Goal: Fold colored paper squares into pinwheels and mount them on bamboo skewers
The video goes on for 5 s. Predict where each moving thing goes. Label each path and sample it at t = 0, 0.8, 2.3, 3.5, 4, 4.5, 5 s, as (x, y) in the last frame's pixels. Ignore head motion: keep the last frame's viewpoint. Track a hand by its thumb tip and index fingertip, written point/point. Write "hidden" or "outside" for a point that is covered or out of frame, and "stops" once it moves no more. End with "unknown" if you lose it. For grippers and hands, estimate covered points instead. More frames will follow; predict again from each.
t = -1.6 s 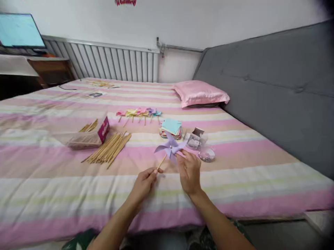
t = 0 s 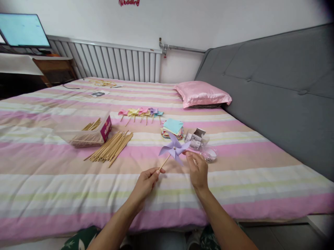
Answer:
purple paper pinwheel on a skewer: (174, 149) (182, 155) (181, 155) (181, 157) (181, 156) (174, 152) (155, 148)
left hand: (162, 170)/(165, 173) (166, 173)/(169, 178) (166, 172)/(169, 178) (163, 176)/(168, 181) (163, 176)/(168, 181) (159, 173)/(164, 177) (151, 176)/(155, 174)
right hand: (187, 153)/(182, 153) (183, 154)/(184, 156) (182, 154)/(183, 156) (180, 157)/(183, 157) (180, 157)/(183, 157) (187, 157)/(182, 153) (181, 169)/(180, 162)

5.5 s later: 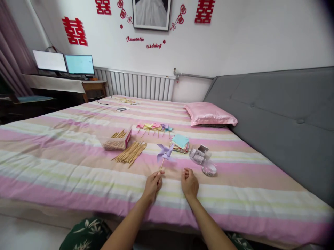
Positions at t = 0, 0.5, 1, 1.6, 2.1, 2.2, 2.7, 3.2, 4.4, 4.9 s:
purple paper pinwheel on a skewer: (165, 153) (159, 126) (164, 127) (159, 131) (154, 137) stops
left hand: (162, 171)/(164, 172) (159, 141)/(161, 143) (162, 139)/(163, 143) (157, 136)/(157, 135) (155, 135)/(153, 135) stops

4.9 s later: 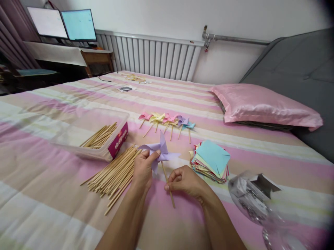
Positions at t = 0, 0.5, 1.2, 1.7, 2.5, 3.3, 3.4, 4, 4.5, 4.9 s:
purple paper pinwheel on a skewer: (160, 153) (164, 147) (169, 143) (169, 143) (168, 143) (167, 142) (167, 143) (173, 139) (194, 129) (188, 133)
left hand: (162, 151)/(159, 151) (158, 147)/(162, 150) (166, 155)/(163, 159) (164, 154)/(161, 157) (158, 148)/(159, 151) (171, 157)/(167, 161) (168, 156)/(164, 160) (163, 150)/(161, 153) (184, 166)/(182, 162) (185, 168)/(182, 171)
right hand: (164, 190)/(168, 187) (165, 181)/(168, 181) (166, 176)/(169, 176) (166, 175)/(170, 176) (166, 175)/(170, 175) (166, 173)/(169, 174) (166, 173)/(170, 174) (167, 168)/(171, 170) (180, 153)/(181, 155) (195, 154)/(199, 144)

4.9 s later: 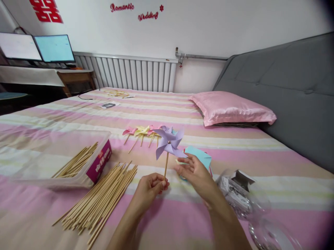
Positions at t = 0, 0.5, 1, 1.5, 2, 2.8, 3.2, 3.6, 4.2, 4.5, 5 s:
purple paper pinwheel on a skewer: (169, 144) (184, 154) (186, 157) (186, 157) (169, 145) (150, 140) (159, 139) (167, 130) (132, 122) (132, 129) (132, 131)
left hand: (170, 181)/(168, 184) (175, 191)/(174, 194) (176, 192)/(176, 197) (176, 193)/(177, 197) (173, 183)/(170, 186) (163, 172)/(161, 173) (160, 176)/(162, 177) (158, 190)/(161, 186) (160, 203)/(160, 206) (157, 203)/(161, 203) (158, 202)/(162, 202)
right hand: (175, 165)/(180, 154) (189, 152)/(186, 150) (189, 153)/(185, 153) (188, 153)/(184, 151) (188, 153)/(189, 146) (165, 167)/(165, 164) (157, 172)/(155, 172) (154, 163)/(155, 165) (127, 144)/(128, 148) (127, 145)/(127, 148) (128, 143)/(129, 145)

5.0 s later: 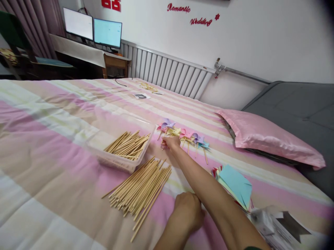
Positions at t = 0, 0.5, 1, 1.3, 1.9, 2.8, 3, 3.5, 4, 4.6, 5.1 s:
light blue paper square: (236, 184) (236, 184) (236, 184) (236, 184) (236, 184) (236, 184) (241, 174) (247, 172) (245, 178) (213, 201) (200, 192)
left hand: (202, 208)/(201, 209) (203, 207)/(201, 208) (202, 206)/(201, 208) (203, 209)/(199, 209) (203, 209)/(200, 210) (214, 192)/(209, 199) (214, 192)/(208, 198) (214, 191)/(208, 197) (209, 167)/(214, 176) (208, 187)/(198, 171) (205, 212)/(202, 186)

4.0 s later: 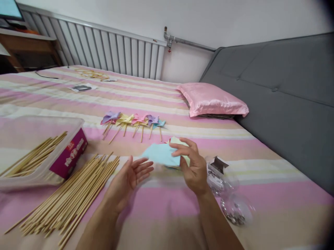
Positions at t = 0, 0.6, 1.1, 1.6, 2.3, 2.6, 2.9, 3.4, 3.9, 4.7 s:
light blue paper square: (161, 154) (149, 183) (145, 178) (146, 181) (150, 188) (151, 179) (148, 177) (147, 177) (147, 175) (149, 175)
left hand: (135, 155)/(148, 159) (142, 173)/(137, 159) (150, 193)/(149, 170) (148, 190)/(138, 166) (142, 172)/(141, 165) (141, 175)/(138, 167) (134, 167)/(127, 162) (148, 184)/(145, 167) (146, 177)/(138, 163) (139, 166)/(133, 162)
right hand: (180, 155)/(173, 155) (163, 176)/(155, 167) (139, 189)/(144, 167) (143, 186)/(151, 165) (159, 188)/(161, 180) (165, 170)/(159, 160) (160, 165)/(155, 153) (138, 191)/(147, 166) (143, 185)/(151, 163) (157, 174)/(161, 177)

